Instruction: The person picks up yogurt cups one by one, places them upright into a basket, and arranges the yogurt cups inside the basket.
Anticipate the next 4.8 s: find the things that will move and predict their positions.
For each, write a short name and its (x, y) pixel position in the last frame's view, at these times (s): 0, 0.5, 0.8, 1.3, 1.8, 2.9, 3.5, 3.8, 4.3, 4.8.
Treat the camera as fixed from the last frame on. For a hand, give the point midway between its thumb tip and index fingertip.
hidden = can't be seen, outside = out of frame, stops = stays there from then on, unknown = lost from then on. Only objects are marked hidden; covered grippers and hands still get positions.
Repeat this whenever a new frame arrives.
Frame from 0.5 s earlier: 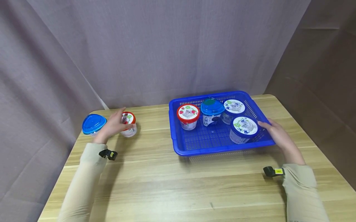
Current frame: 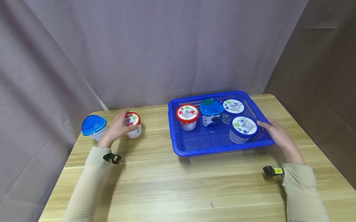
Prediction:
red-lidded strawberry yogurt cup: (133, 125) (132, 125) (132, 124) (132, 125) (131, 125) (131, 125) (133, 123) (136, 120) (144, 113) (160, 113)
left hand: (141, 117) (138, 118) (137, 119) (135, 120) (135, 121) (134, 122) (136, 120) (139, 117) (148, 110) (164, 110)

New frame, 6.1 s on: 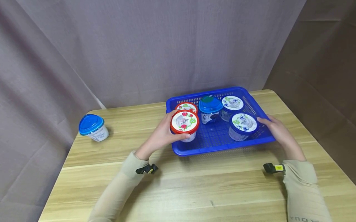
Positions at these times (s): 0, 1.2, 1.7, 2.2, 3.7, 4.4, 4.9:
red-lidded strawberry yogurt cup: (185, 126) (190, 134) stops
left hand: (190, 122) (195, 133) (195, 133) (194, 132) (141, 106) (73, 110) (74, 119)

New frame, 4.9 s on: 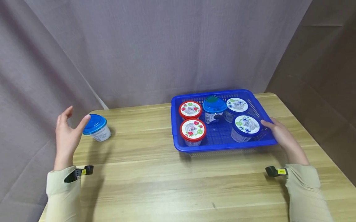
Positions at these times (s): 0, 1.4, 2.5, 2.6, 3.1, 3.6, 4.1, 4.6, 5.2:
yogurt cup with triangular blue lid: (97, 128) (97, 126) (98, 125) (98, 126) (98, 125) (98, 125) (96, 120) (104, 111) (120, 106)
left hand: (86, 111) (97, 120) (98, 122) (98, 122) (98, 122) (98, 121) (98, 116) (107, 107) (123, 102)

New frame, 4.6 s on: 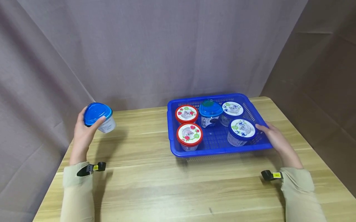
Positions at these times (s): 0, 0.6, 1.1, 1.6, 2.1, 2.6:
yogurt cup with triangular blue lid: (100, 118) (116, 113) (132, 111) (148, 110) (169, 110) hidden
left hand: (101, 112) (118, 106) (136, 104) (153, 104) (177, 103) unknown

